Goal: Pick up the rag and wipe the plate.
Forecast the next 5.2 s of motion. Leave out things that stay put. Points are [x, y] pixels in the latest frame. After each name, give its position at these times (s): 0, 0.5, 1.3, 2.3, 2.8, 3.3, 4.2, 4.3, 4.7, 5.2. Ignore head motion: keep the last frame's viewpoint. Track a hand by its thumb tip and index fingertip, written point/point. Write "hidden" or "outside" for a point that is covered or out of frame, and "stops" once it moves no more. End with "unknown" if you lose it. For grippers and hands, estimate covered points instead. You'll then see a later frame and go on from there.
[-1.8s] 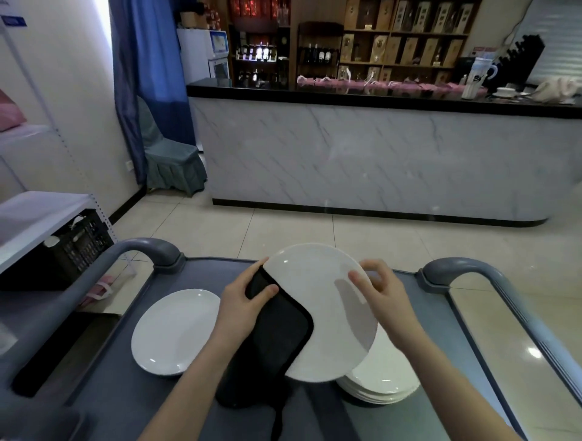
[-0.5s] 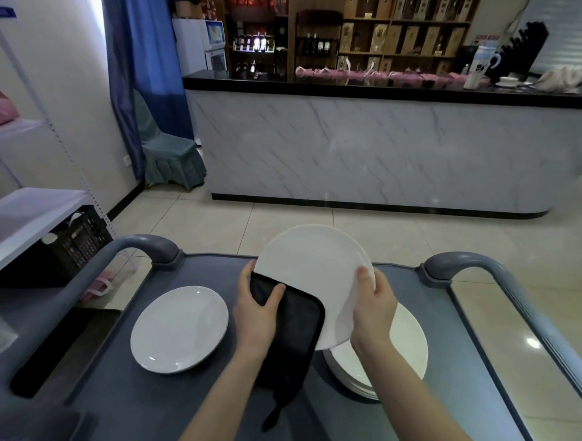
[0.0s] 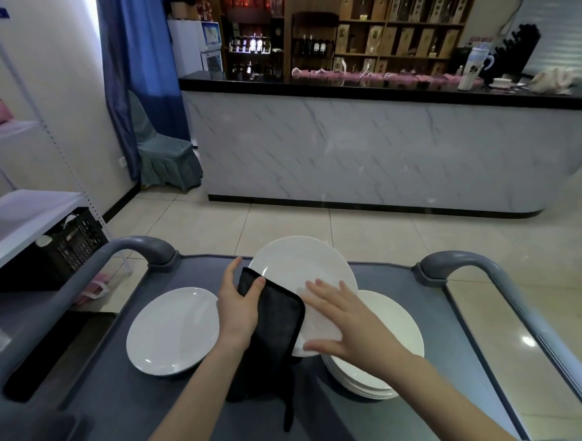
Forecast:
white round plate: [302, 293] [302, 289] [312, 289] [329, 275] [328, 274] [328, 286] [325, 268] [326, 272] [338, 303] [293, 288]
dark purple rag: [271, 336] [263, 334] [276, 289] [284, 300] [288, 297] [283, 304] [283, 317] [283, 316] [285, 351] [279, 370]
left hand: [260, 275]/[241, 254] [251, 271]/[243, 261] [280, 266]/[280, 253] [319, 320]/[325, 280] [322, 315]/[328, 278] [331, 289]/[341, 256] [338, 305]/[338, 265] [338, 297]/[341, 259] [319, 281]/[325, 248] [260, 295]/[261, 280]
right hand: [304, 344]/[302, 292] [338, 328]/[297, 306] [316, 293]/[311, 289] [356, 266]/[344, 263] [352, 266]/[342, 262] [346, 277]/[333, 272] [351, 269]/[334, 266] [351, 269]/[335, 265] [342, 294]/[331, 298] [305, 292]/[300, 296]

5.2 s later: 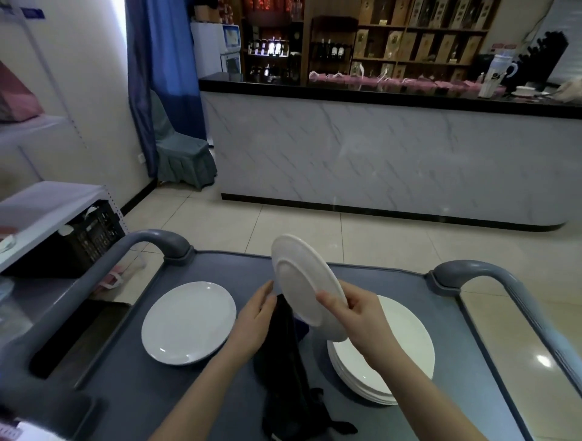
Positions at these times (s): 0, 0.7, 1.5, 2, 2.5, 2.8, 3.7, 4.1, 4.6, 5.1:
white round plate: [307, 286] [219, 313] [185, 321] stops
white round plate: [386, 346] [386, 346] [386, 346] [386, 346] [386, 346] [386, 346] [378, 344] [375, 345] [362, 328] [343, 315]
left hand: [273, 293]/[273, 279] [178, 331]/[183, 317] [145, 339]/[148, 322] [148, 337]/[146, 321] [148, 338]/[137, 323] [170, 311]/[172, 297] [341, 335]/[339, 320] [337, 338]/[335, 325] [318, 325]/[318, 310] [283, 309]/[287, 300]
right hand: [318, 292]/[313, 295] [222, 352]/[206, 330] [228, 316]/[221, 303] [227, 312]/[226, 294] [226, 314]/[229, 294] [245, 296]/[245, 284] [420, 348]/[423, 331] [421, 355]/[424, 331] [407, 336]/[404, 316] [377, 318]/[375, 295]

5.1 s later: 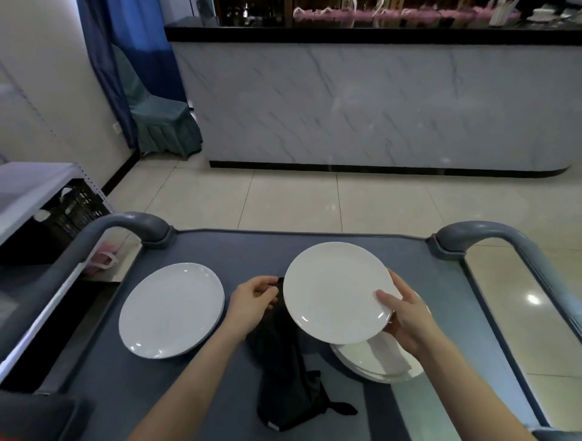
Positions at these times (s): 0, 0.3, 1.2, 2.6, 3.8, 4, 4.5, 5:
dark purple rag: [284, 364] [281, 357] [250, 317] [288, 332] [281, 331] [299, 318] [313, 330] [311, 343]
white round plate: [338, 292] [337, 296] [324, 295] [340, 302] [345, 292] [356, 275] [359, 299] [354, 316]
left hand: [273, 291]/[277, 281] [266, 292]/[263, 276] [236, 237]/[236, 242] [325, 287]/[328, 251] [321, 312]/[323, 272] [352, 323]/[362, 282] [339, 271]/[339, 233] [322, 270]/[320, 267]
right hand: [375, 296]/[373, 270] [372, 296]/[370, 273] [359, 293]/[360, 266] [353, 303]/[357, 272] [372, 291]/[380, 259] [358, 291]/[363, 261] [356, 305]/[358, 271] [350, 276]/[340, 279]

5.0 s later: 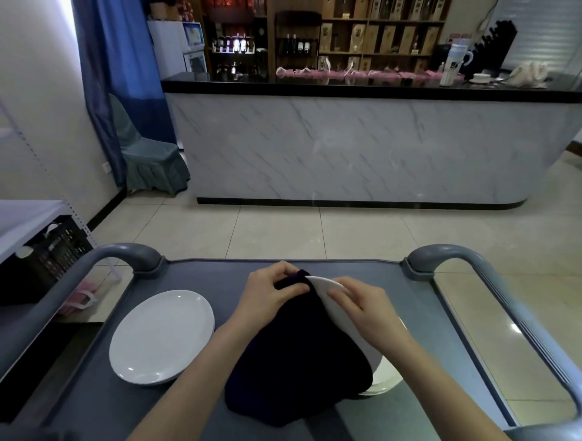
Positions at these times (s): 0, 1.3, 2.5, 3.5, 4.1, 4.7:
dark purple rag: [298, 355] [276, 356] [276, 355] [273, 353] [268, 361] [269, 358]
white round plate: [335, 323] [320, 321] [308, 307] [313, 323] [307, 315] [300, 312]
left hand: [306, 285]/[304, 281] [279, 275]/[280, 280] [262, 269]/[258, 286] [270, 276]/[262, 294] [258, 277]/[263, 274] [250, 278]/[253, 283]
right hand: [330, 288]/[321, 291] [332, 282]/[331, 271] [345, 269]/[336, 280] [325, 269]/[321, 283] [339, 274]/[332, 282] [332, 268]/[323, 278]

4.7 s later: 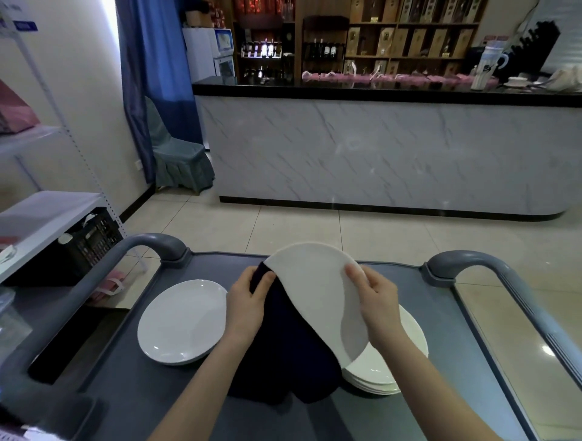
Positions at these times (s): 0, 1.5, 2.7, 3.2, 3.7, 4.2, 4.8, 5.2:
dark purple rag: [285, 346] [281, 340] [271, 338] [279, 340] [277, 337] [272, 339] [270, 334] [286, 342]
white round plate: [316, 305] [313, 291] [323, 327] [317, 293] [320, 291] [324, 322] [322, 308] [314, 285]
left hand: [270, 269]/[272, 274] [267, 267]/[265, 277] [305, 276]/[296, 278] [274, 270]/[270, 280] [283, 271]/[277, 253] [302, 279]/[300, 274] [292, 267]/[291, 262] [275, 272]/[273, 268]
right hand: [349, 264]/[340, 273] [353, 263]/[344, 274] [321, 272]/[323, 280] [353, 260]/[345, 269] [356, 260]/[347, 267] [327, 268]/[326, 279] [340, 260]/[337, 273] [356, 256]/[350, 270]

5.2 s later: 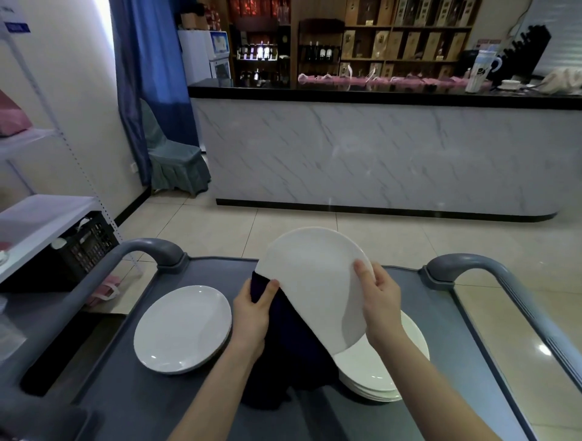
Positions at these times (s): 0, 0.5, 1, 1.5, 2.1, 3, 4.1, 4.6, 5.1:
dark purple rag: [286, 350] [264, 350] [267, 348] [293, 347] [274, 344] [268, 336] [289, 321] [293, 313] [297, 337]
white round plate: [315, 291] [320, 332] [317, 310] [311, 279] [300, 284] [309, 281] [332, 292] [330, 291] [327, 291]
left hand: [274, 279]/[273, 274] [293, 287]/[294, 283] [281, 274]/[282, 265] [274, 280]/[268, 275] [256, 272]/[261, 273] [245, 267]/[251, 263] [321, 313]/[328, 279] [333, 290]/[348, 261] [316, 309]/[323, 287]
right hand: [357, 262]/[351, 276] [327, 275]/[333, 293] [341, 265]/[337, 280] [361, 262]/[349, 283] [318, 356]/[303, 303] [332, 305]/[319, 295] [355, 296]/[343, 289] [346, 290]/[332, 283] [350, 293]/[339, 289]

